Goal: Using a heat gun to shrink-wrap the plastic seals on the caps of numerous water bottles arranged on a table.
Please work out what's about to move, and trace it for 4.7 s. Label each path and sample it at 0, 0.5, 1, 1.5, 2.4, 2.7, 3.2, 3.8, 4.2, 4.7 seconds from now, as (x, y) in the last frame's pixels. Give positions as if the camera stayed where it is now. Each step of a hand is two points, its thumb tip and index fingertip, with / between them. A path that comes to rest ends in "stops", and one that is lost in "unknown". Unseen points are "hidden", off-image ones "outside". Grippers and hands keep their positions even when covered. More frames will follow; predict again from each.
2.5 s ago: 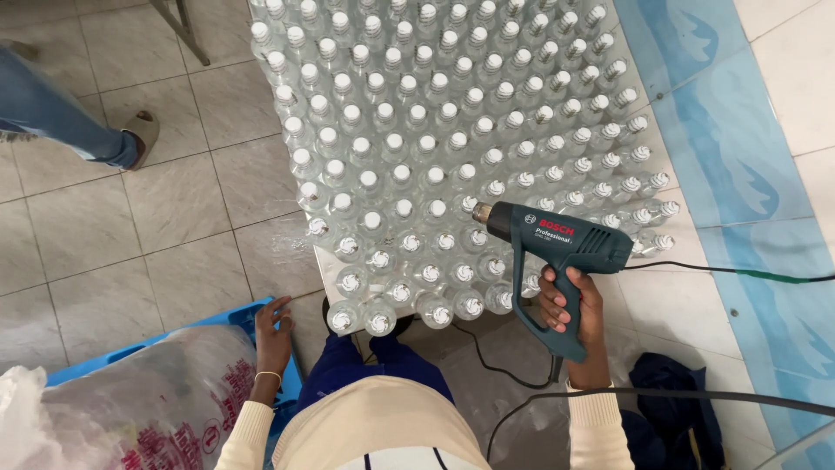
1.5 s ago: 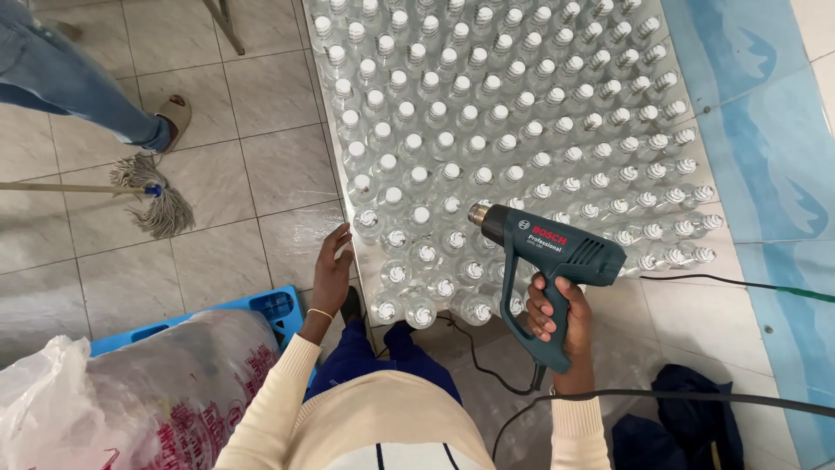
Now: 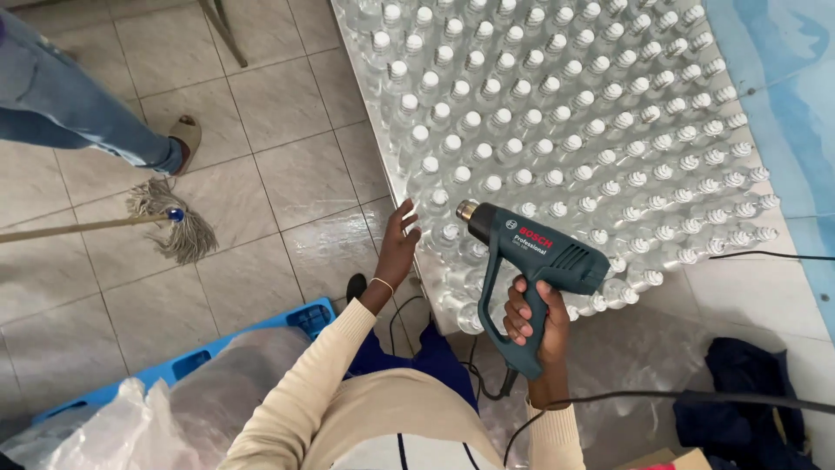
teal Bosch heat gun: (532, 251) (458, 267) (344, 222) (522, 124) (419, 286) (361, 254) (360, 219) (386, 216) (416, 264) (557, 383)
black heat gun power cord: (478, 375) (478, 375) (377, 351) (394, 278) (345, 206) (325, 172) (325, 172) (360, 257) (353, 253) (392, 334)
left hand: (417, 233)/(409, 201) (369, 231)/(369, 196) (401, 340)/(410, 326) (339, 260)/(337, 268) (335, 135)/(338, 131) (346, 149)/(363, 149) (396, 131)/(416, 135) (345, 255)/(378, 245) (364, 319)/(374, 319) (355, 254)/(342, 252)
right hand: (541, 284)/(523, 287) (443, 308)/(435, 302) (341, 280)/(321, 256) (495, 232)/(473, 184) (346, 330)/(385, 294) (340, 307)/(391, 287) (335, 250)/(351, 238) (363, 245)/(370, 239) (393, 316)/(426, 293) (422, 377)/(435, 370)

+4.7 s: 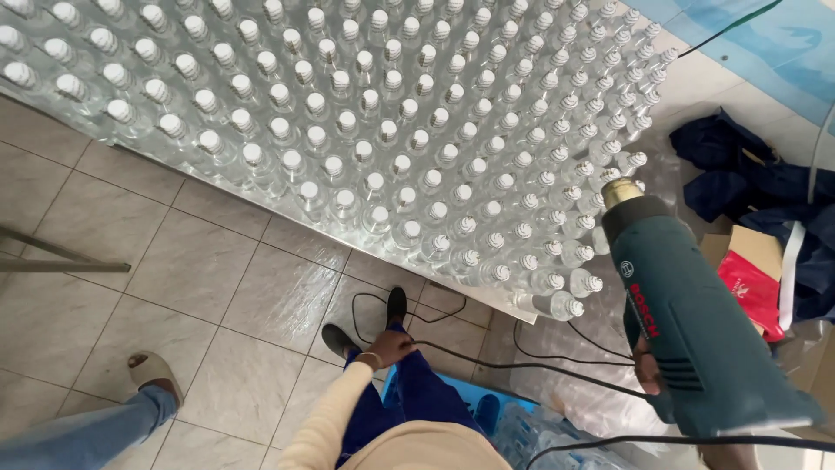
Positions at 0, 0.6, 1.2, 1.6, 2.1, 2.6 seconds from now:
teal Bosch heat gun: (678, 313) (499, 338) (553, 309) (583, 281) (632, 236) (609, 237)
black heat gun power cord: (502, 364) (387, 325) (432, 338) (439, 344) (410, 382) (375, 359)
left hand: (423, 342)/(411, 351) (328, 348)/(326, 349) (383, 366)/(377, 368) (390, 397)/(387, 403) (281, 425)/(296, 429) (225, 417)/(237, 422)
right hand: (590, 395)/(589, 379) (525, 379)/(513, 356) (592, 342)/(591, 326) (618, 309)/(618, 295) (642, 273)/(629, 277) (609, 261)/(599, 261)

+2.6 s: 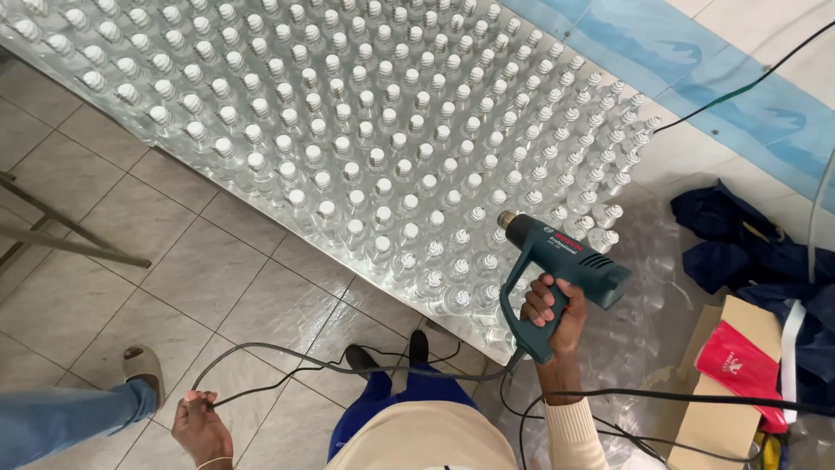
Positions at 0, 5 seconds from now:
teal Bosch heat gun: (561, 261) (697, 32)
black heat gun power cord: (346, 371) (505, 226)
left hand: (187, 390)/(197, 398) (367, 292)/(374, 300)
right hand: (560, 284)/(551, 283) (711, 52)/(669, 63)

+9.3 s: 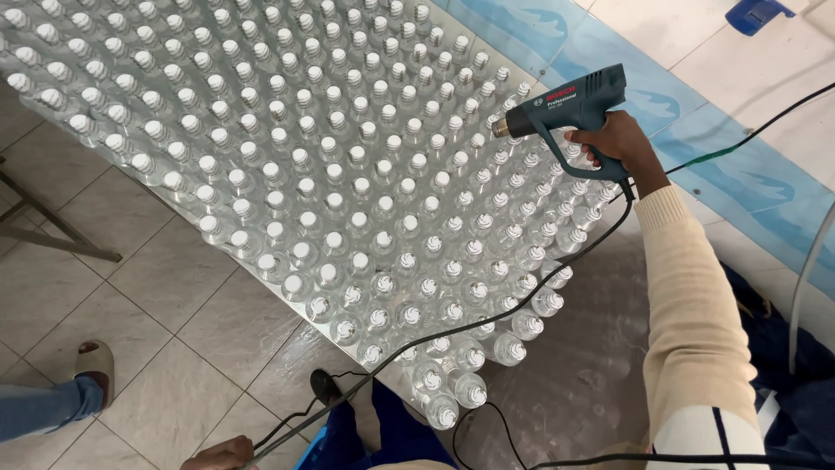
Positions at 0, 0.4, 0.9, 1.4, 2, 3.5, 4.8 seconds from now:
teal Bosch heat gun: (564, 110) (555, 116) (544, 128) (529, 139) (513, 154) (454, 211) (365, 258)
black heat gun power cord: (450, 332) (443, 338) (433, 345) (407, 355) (388, 364) (307, 425) (223, 436)
right hand: (565, 138)/(581, 143) (558, 146)/(575, 151) (548, 157)/(567, 166) (534, 171)/(552, 176) (524, 185)/(545, 192) (469, 245)/(477, 243) (380, 300)/(389, 296)

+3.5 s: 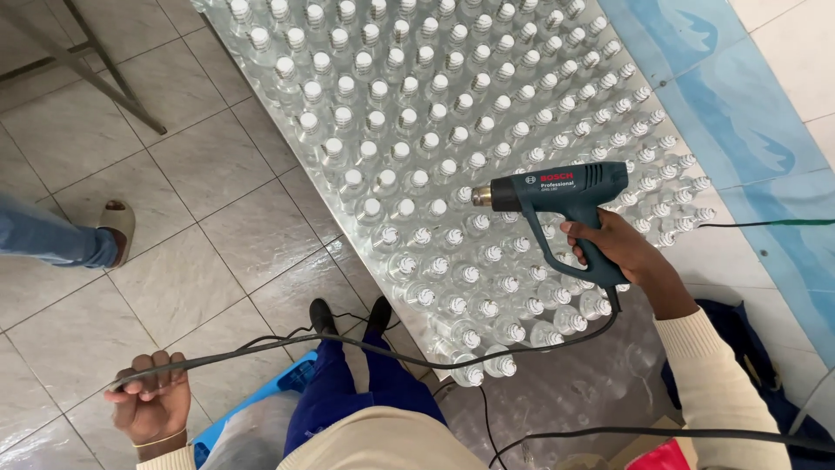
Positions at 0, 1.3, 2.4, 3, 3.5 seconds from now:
teal Bosch heat gun: (558, 191) (464, 206) (257, 255) (293, 239) (337, 225)
black heat gun power cord: (352, 342) (274, 326) (200, 294) (209, 296) (225, 295)
left hand: (111, 392)/(136, 394) (46, 369)/(72, 368) (15, 358)/(41, 355) (19, 353)/(45, 350) (24, 343)/(50, 342)
right hand: (562, 228)/(568, 229) (467, 251)/(475, 250) (264, 314)/(283, 277) (290, 299)/(313, 267) (337, 284)/(354, 264)

